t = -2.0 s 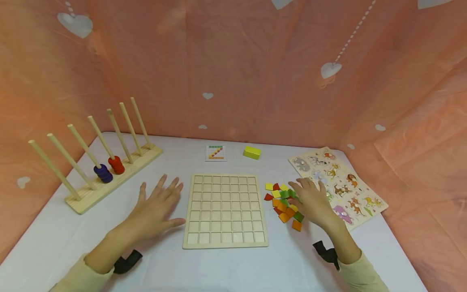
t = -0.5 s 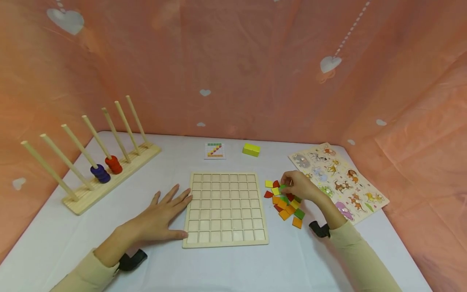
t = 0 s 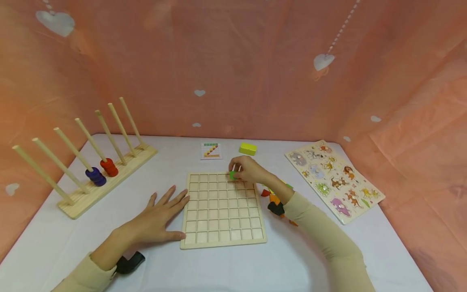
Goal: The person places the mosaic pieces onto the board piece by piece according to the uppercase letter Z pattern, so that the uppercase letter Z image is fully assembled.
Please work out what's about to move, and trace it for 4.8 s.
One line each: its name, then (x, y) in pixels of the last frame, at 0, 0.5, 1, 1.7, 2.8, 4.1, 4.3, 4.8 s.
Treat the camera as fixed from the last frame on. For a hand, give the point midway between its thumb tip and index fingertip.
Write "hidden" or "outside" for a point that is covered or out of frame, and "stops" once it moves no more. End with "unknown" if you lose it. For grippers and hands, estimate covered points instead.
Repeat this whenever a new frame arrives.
green square tile: (232, 174) (204, 177) stops
green square tile: hidden (295, 195) (295, 195) (295, 195) hidden (286, 186) (258, 178) (215, 177)
right hand: (228, 175) (199, 176) (197, 175) (197, 177) (240, 171) (284, 185) (256, 178) (211, 176)

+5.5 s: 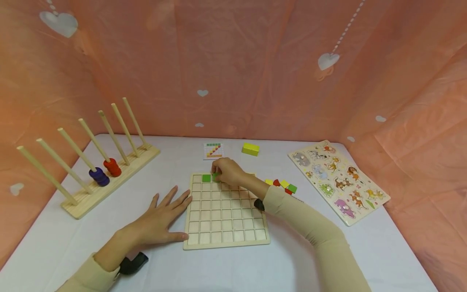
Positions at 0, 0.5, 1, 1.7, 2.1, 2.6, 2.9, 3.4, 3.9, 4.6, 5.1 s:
green square tile: (292, 188) (292, 188) (291, 188) (291, 187) (291, 188) (271, 172) (232, 171) (224, 178) stops
right hand: (211, 178) (210, 179) (246, 172) (288, 187) (288, 188) (266, 173) (230, 172) (220, 177) (219, 178) (245, 173) (293, 203)

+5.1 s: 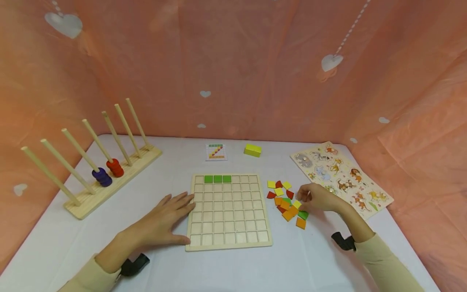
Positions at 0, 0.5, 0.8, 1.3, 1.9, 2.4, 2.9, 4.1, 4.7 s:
green square tile: (303, 215) (303, 214) (307, 210) (295, 189) (240, 179) (236, 179) stops
right hand: (295, 205) (299, 212) (302, 212) (290, 190) (237, 177) (233, 177) (231, 180) (283, 202) (283, 204)

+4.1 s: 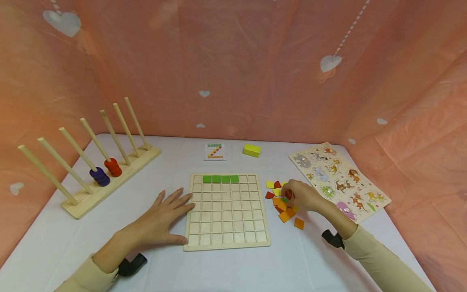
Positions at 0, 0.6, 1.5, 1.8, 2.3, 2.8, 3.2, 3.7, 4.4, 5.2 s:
green square tile: (285, 200) (285, 199) (246, 177) stops
red quarter-circle tile: (288, 195) (288, 195) (288, 195) (288, 195) (288, 195) (288, 195) (288, 195) (288, 195) (288, 195) (257, 187)
right hand: (282, 202) (281, 204) (244, 175) (241, 177) (239, 178) (239, 179) (256, 173) (276, 183) (284, 195) (254, 187)

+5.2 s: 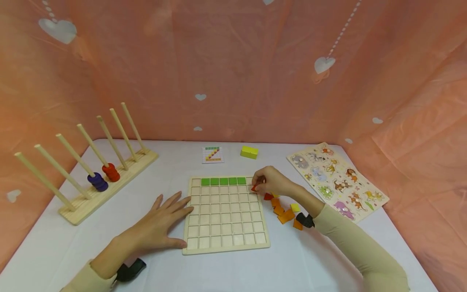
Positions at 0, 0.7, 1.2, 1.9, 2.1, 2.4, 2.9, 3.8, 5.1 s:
red quarter-circle tile: (255, 188) (242, 189) stops
yellow square tile: hidden hidden hidden hidden hidden hidden hidden (282, 188) (232, 188)
right hand: (252, 188) (239, 188) (237, 190) (238, 186) (241, 189) (242, 196) (263, 187) (279, 188) (228, 188)

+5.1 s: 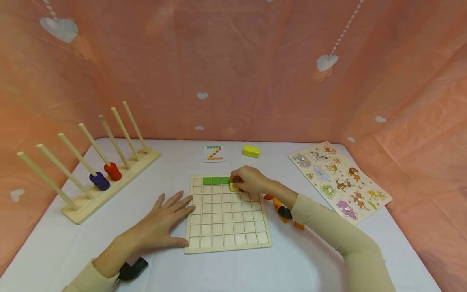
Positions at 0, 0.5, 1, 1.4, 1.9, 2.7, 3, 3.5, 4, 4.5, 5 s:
red quarter-circle tile: (268, 197) (268, 197) (268, 197) (268, 197) (268, 195) (253, 195) (243, 197) (237, 198) stops
right hand: (229, 187) (231, 188) (234, 183) (263, 192) (265, 198) (248, 192) (238, 194) (231, 196) (229, 198) (253, 183) (261, 184)

